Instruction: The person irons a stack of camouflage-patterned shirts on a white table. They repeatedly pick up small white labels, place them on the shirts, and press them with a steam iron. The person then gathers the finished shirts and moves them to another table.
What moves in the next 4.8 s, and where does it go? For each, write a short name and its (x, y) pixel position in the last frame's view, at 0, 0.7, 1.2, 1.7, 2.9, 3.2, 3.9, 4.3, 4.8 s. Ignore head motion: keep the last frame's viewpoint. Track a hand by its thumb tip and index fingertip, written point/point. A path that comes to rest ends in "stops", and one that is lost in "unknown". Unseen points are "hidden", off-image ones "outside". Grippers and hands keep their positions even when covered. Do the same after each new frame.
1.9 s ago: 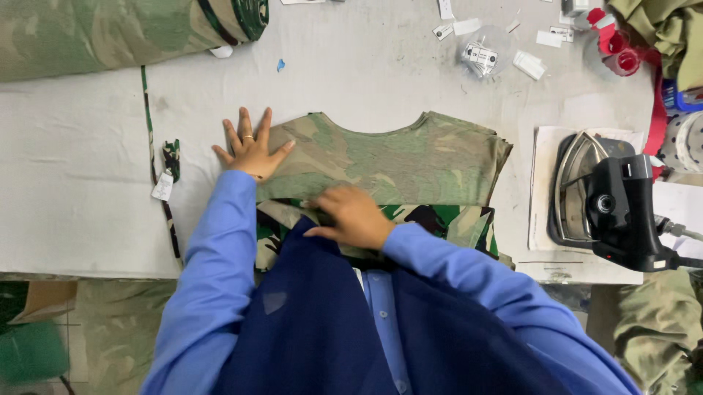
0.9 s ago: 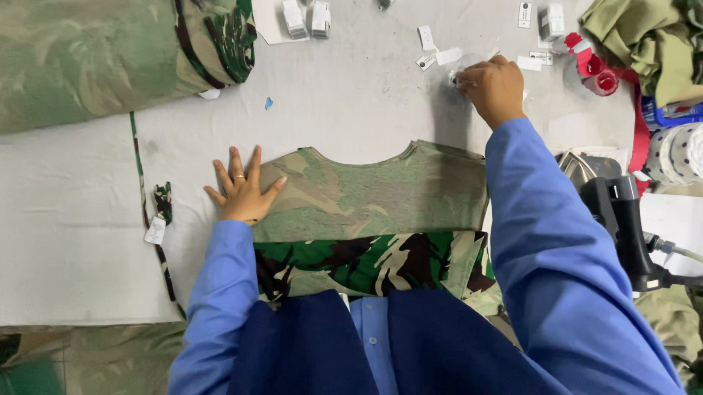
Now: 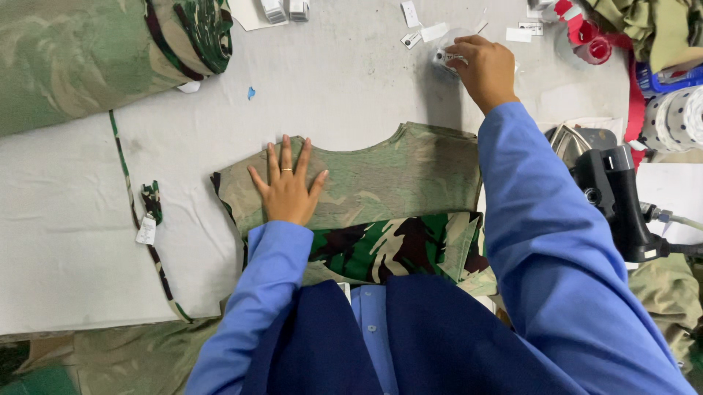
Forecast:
black steam iron: (610, 197) (610, 197) (610, 197) (610, 197) (525, 171) (346, 174) (572, 185) (590, 185) (590, 185)
small white label: (453, 57) (359, 190) (358, 178) stops
camouflage shirt panel: (379, 246) (379, 246) (379, 246) (379, 246) (379, 246) (379, 246) (379, 246) (376, 278) (376, 276)
left hand: (326, 173)/(307, 139) (358, 193)/(348, 195) (339, 180)/(301, 152) (344, 188)/(297, 148) (254, 164)/(237, 161) (247, 166)/(237, 166) (279, 198)/(266, 185) (360, 269)/(358, 255) (353, 265)/(354, 259)
right hand: (451, 60)/(449, 50) (362, 190)/(366, 181) (368, 177)/(383, 162) (370, 181)/(393, 163) (508, 148)/(515, 142) (295, 208)/(297, 185) (561, 142)/(587, 134) (403, 266)/(407, 262) (401, 277)/(409, 253)

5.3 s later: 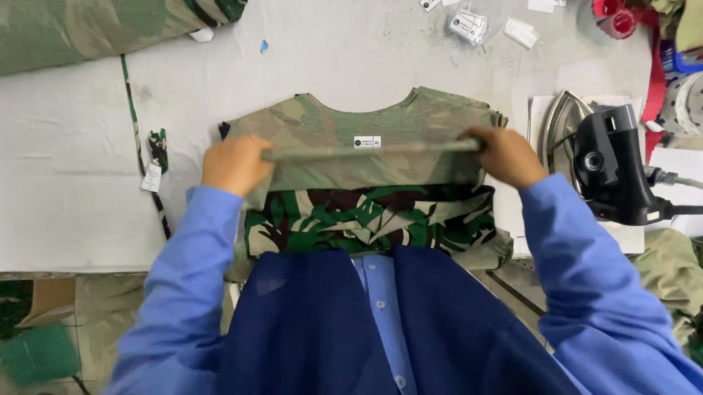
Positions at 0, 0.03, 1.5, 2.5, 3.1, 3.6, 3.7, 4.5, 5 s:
black steam iron: (603, 160) (603, 160) (603, 160) (603, 160) (603, 160) (603, 160) (603, 160) (603, 160) (423, 123)
small white label: hidden hidden hidden (474, 25) (373, 121) (363, 136) stops
camouflage shirt panel: (371, 167) (369, 155) (358, 147) stops
left hand: (270, 165)/(270, 147) (274, 152)/(269, 138) (311, 130)/(288, 98) (322, 132)/(301, 103) (299, 133)/(262, 104) (348, 142)/(303, 100) (348, 141)/(303, 101) (291, 124)/(259, 99) (254, 119)/(239, 119)
right hand: (475, 154)/(462, 138) (468, 143)/(462, 130) (470, 25)/(478, 25) (472, 37)/(477, 21) (383, 125)/(378, 118) (376, 141)/(398, 130) (375, 141)/(398, 129) (567, 95)/(609, 81) (392, 145)/(402, 113)

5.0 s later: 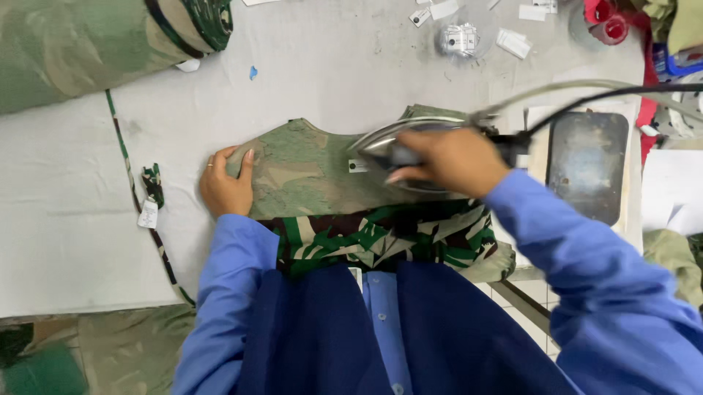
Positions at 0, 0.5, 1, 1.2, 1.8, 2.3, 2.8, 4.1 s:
black steam iron: (423, 156) (503, 154) (595, 178) stops
camouflage shirt panel: (373, 236) (373, 236) (376, 240) (377, 220) (366, 177) (365, 179) (372, 192) (356, 187)
left hand: (250, 152)/(236, 152) (249, 159)/(228, 146) (356, 233)/(350, 231) (321, 201)/(318, 202) (280, 142)/(275, 145) (272, 120)/(258, 106) (371, 238)/(373, 214) (356, 231)/(358, 199)
right hand: (393, 182)/(401, 147) (484, 142)/(500, 118) (427, 215)/(438, 192) (426, 192)/(427, 189) (444, 140)/(450, 130) (450, 113)/(456, 104) (434, 207)/(447, 189) (389, 206)/(390, 166)

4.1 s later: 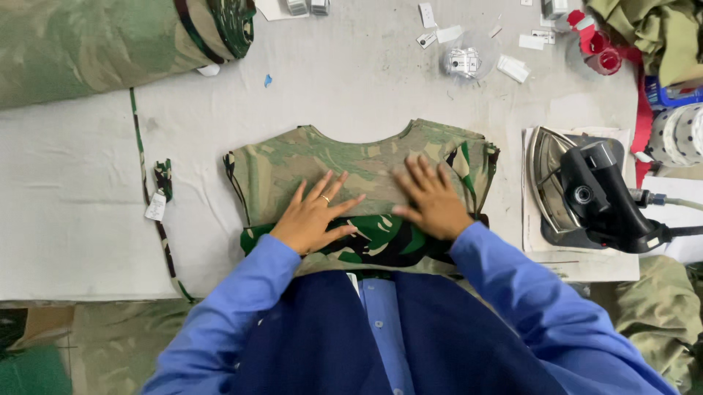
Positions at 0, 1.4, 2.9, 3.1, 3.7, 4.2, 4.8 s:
black steam iron: (591, 191) (591, 191) (418, 163) (354, 172) (583, 192) (595, 194) (595, 194)
camouflage shirt panel: (376, 240) (376, 240) (376, 240) (376, 240) (376, 240) (374, 257) (383, 265)
left hand: (357, 230)/(361, 200) (351, 173)/(308, 137) (270, 148)/(258, 147) (267, 150)/(257, 149) (307, 173)/(293, 152) (386, 264)/(374, 244) (386, 259)/(386, 250)
right hand: (390, 210)/(393, 172) (378, 175)/(398, 162) (381, 191)/(390, 159) (313, 198)/(320, 161) (578, 155)/(608, 152) (390, 245)/(396, 237) (410, 255)/(411, 249)

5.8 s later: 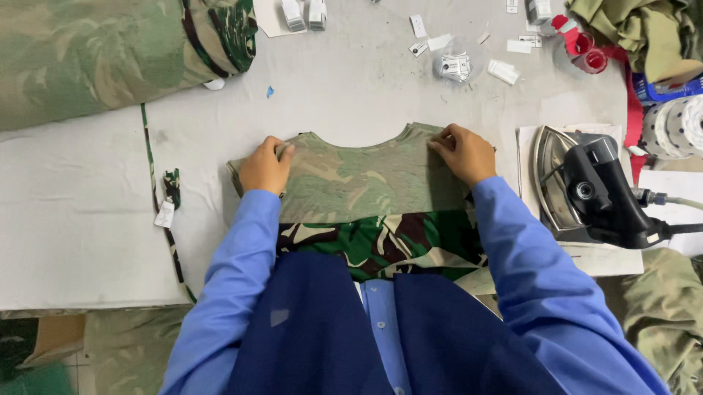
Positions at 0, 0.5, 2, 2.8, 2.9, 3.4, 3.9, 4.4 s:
left hand: (294, 149)/(284, 149) (295, 143)/(283, 123) (302, 162)/(273, 137) (355, 179)/(314, 140) (355, 179)/(314, 140) (355, 178)/(314, 139) (355, 180)/(320, 145) (354, 184)/(317, 148)
right hand: (434, 147)/(443, 140) (435, 137)/(441, 114) (373, 181)/(371, 164) (377, 178)/(400, 165) stops

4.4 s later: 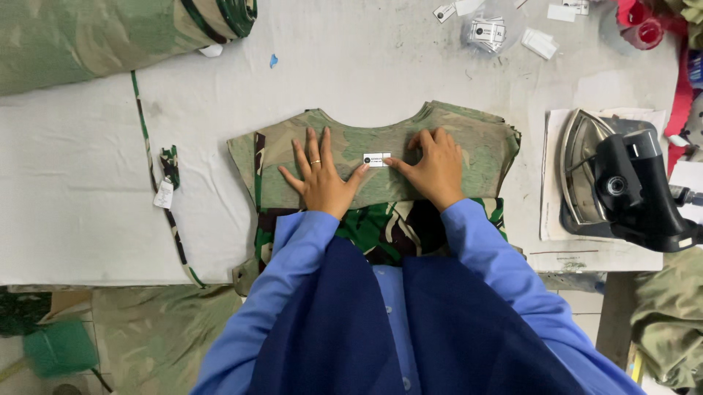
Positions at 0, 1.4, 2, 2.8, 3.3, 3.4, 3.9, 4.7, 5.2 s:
black steam iron: (622, 181) (371, 160) (615, 182) (635, 184) stops
small white label: hidden hidden hidden hidden hidden hidden hidden (484, 32) (378, 164)
camouflage shirt panel: (387, 230) (387, 230) (387, 230) (381, 222) (376, 164) (378, 169) stops
left hand: (364, 172)/(326, 132) (270, 134)/(264, 138) (380, 230)/(379, 215) (319, 217)/(321, 214) (298, 146)/(285, 139) (291, 140)/(277, 138) (278, 139)/(258, 137) (330, 142)/(303, 110) (351, 163)/(334, 126)
right hand: (389, 164)/(414, 151) (327, 184)/(332, 152) (623, 131)/(659, 121) (431, 243)/(436, 227) (459, 139)/(472, 135) (470, 139)/(474, 133) (465, 114)/(474, 113) (488, 40)/(490, 39) (383, 174)/(381, 159)

